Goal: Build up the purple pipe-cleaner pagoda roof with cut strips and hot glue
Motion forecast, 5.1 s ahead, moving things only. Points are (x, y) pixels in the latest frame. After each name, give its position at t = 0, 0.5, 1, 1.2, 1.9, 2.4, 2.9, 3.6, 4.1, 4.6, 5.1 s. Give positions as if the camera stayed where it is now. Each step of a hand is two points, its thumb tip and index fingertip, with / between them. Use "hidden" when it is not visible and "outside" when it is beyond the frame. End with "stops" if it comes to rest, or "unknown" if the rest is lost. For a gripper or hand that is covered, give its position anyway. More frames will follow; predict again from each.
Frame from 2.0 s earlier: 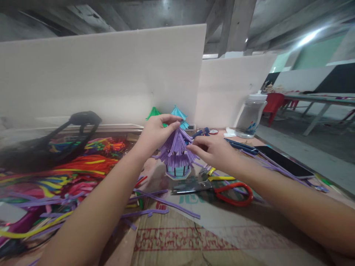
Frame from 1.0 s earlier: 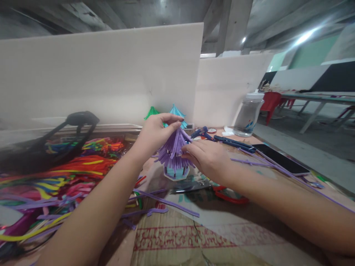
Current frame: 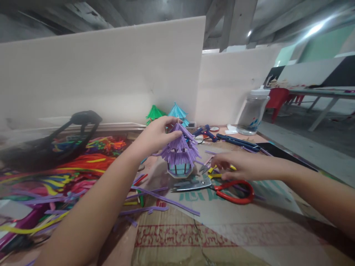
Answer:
purple pipe-cleaner pagoda: (180, 151) (182, 151) (182, 152) (184, 153) (187, 155) (187, 155) (186, 154) (176, 151) (173, 150) (179, 154) (183, 158)
large scissors with red and yellow handles: (212, 185) (224, 180) (240, 173) (237, 168) (232, 169) (228, 170) (225, 170) (222, 183) (215, 191) (233, 177) (229, 174)
left hand: (181, 133)/(181, 123) (181, 133)/(183, 126) (186, 128)/(188, 127) (189, 129)/(191, 129) (197, 134)/(199, 131) (197, 134)/(200, 131) (194, 132)/(197, 130) (176, 121)/(175, 124) (173, 120)/(171, 124) (183, 124)/(182, 129) (192, 128)/(190, 134)

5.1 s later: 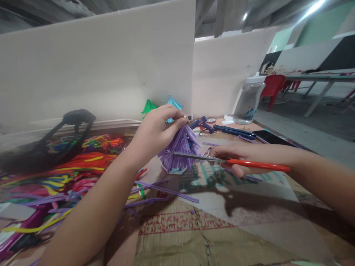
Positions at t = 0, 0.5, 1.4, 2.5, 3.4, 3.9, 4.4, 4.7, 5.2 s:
purple pipe-cleaner pagoda: (179, 149) (179, 150) (178, 151) (178, 151) (178, 151) (178, 151) (177, 151) (175, 145) (171, 144)
large scissors with red and yellow handles: (223, 161) (220, 161) (218, 162) (216, 161) (216, 161) (216, 162) (214, 162) (215, 176) (208, 174)
left hand: (186, 119)/(185, 126) (186, 119)/(185, 126) (185, 119)/(184, 125) (186, 119)/(184, 125) (186, 119)/(184, 125) (185, 119)/(185, 125) (185, 118)/(183, 124) (173, 113)/(173, 118) (169, 113)/(168, 117)
right hand: (226, 175)/(219, 168) (225, 178)/(213, 167) (224, 179)/(209, 166) (221, 179)/(208, 166) (219, 176)/(207, 165) (215, 176)/(210, 168) (219, 178)/(208, 167) (222, 192)/(204, 176) (221, 177)/(200, 170)

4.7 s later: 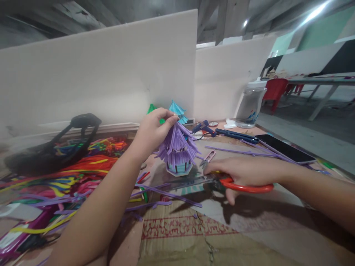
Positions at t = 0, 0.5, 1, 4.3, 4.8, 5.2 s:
large scissors with red and yellow handles: (217, 180) (211, 178) (210, 179) (226, 162) stops
left hand: (176, 118)/(176, 122) (172, 118)/(171, 121) (174, 118)/(172, 122) (189, 124)/(188, 130) stops
right hand: (225, 196)/(206, 180) (223, 181)/(202, 173) (189, 143)/(188, 153) (228, 175)/(219, 168) stops

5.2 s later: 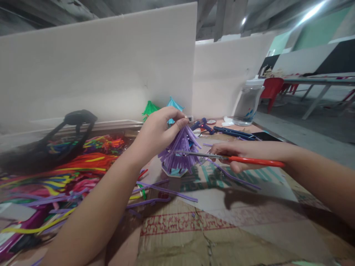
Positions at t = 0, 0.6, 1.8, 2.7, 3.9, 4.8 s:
large scissors with red and yellow handles: (224, 157) (222, 157) (221, 159) (218, 159) (208, 177) (207, 176)
left hand: (187, 120)/(185, 125) (187, 120)/(185, 125) (186, 119)/(184, 123) (184, 118)/(182, 122) (173, 134)/(179, 123) (180, 121)/(180, 130)
right hand: (225, 172)/(220, 165) (224, 173)/(217, 164) (220, 171)/(217, 166) (216, 171)/(213, 166) (218, 181)/(198, 171) (177, 151)/(182, 162)

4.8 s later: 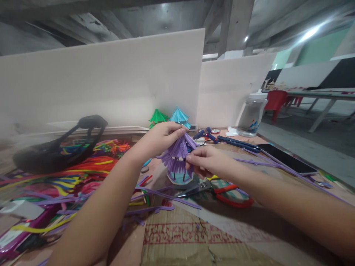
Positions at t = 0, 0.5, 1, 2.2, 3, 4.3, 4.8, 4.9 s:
purple pipe-cleaner pagoda: (180, 157) (180, 155) (186, 153) (188, 152) (186, 153) (180, 148) (184, 145) (185, 145)
small pink thread snips: (213, 163) (213, 163) (213, 163) (213, 163) (213, 163) (214, 123) (200, 128) (206, 128)
left hand: (188, 130)/(187, 138) (184, 126)/(186, 131) (189, 128)/(187, 128) (184, 130)/(186, 128) (185, 132)/(187, 129) (178, 119)/(175, 123) (180, 115)/(177, 119) (181, 116)/(178, 120)
right hand: (184, 159)/(188, 170) (188, 162)/(197, 178) (211, 162)/(213, 167) (210, 167)/(208, 170) unknown

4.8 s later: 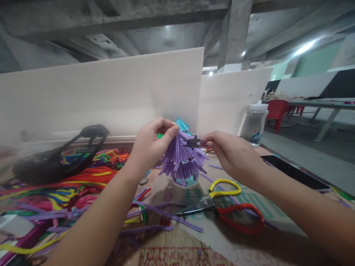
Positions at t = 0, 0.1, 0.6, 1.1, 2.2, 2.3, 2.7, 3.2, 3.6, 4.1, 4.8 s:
purple pipe-cleaner pagoda: (183, 158) (184, 158) (185, 158) (188, 162) (187, 161) (189, 162) (189, 162) (187, 162) (189, 163) (188, 165) (188, 166)
left hand: (179, 128)/(176, 131) (180, 128)/(177, 132) (181, 128)/(177, 133) (185, 131)/(181, 136) (184, 131)/(182, 136) (184, 131)/(181, 136) (185, 131)/(182, 136) (186, 132)/(183, 136) (186, 132)/(183, 137) (188, 134)/(186, 139) (187, 135)/(185, 140)
right hand: (207, 141)/(201, 143) (206, 146)/(202, 140) (206, 148)/(203, 149) (205, 151)/(203, 150) (206, 150)/(204, 149) (206, 150)/(205, 148) (205, 151)/(203, 148) (206, 151)/(202, 150) (207, 151)/(203, 148) (206, 152)/(203, 150) (206, 153)/(203, 151)

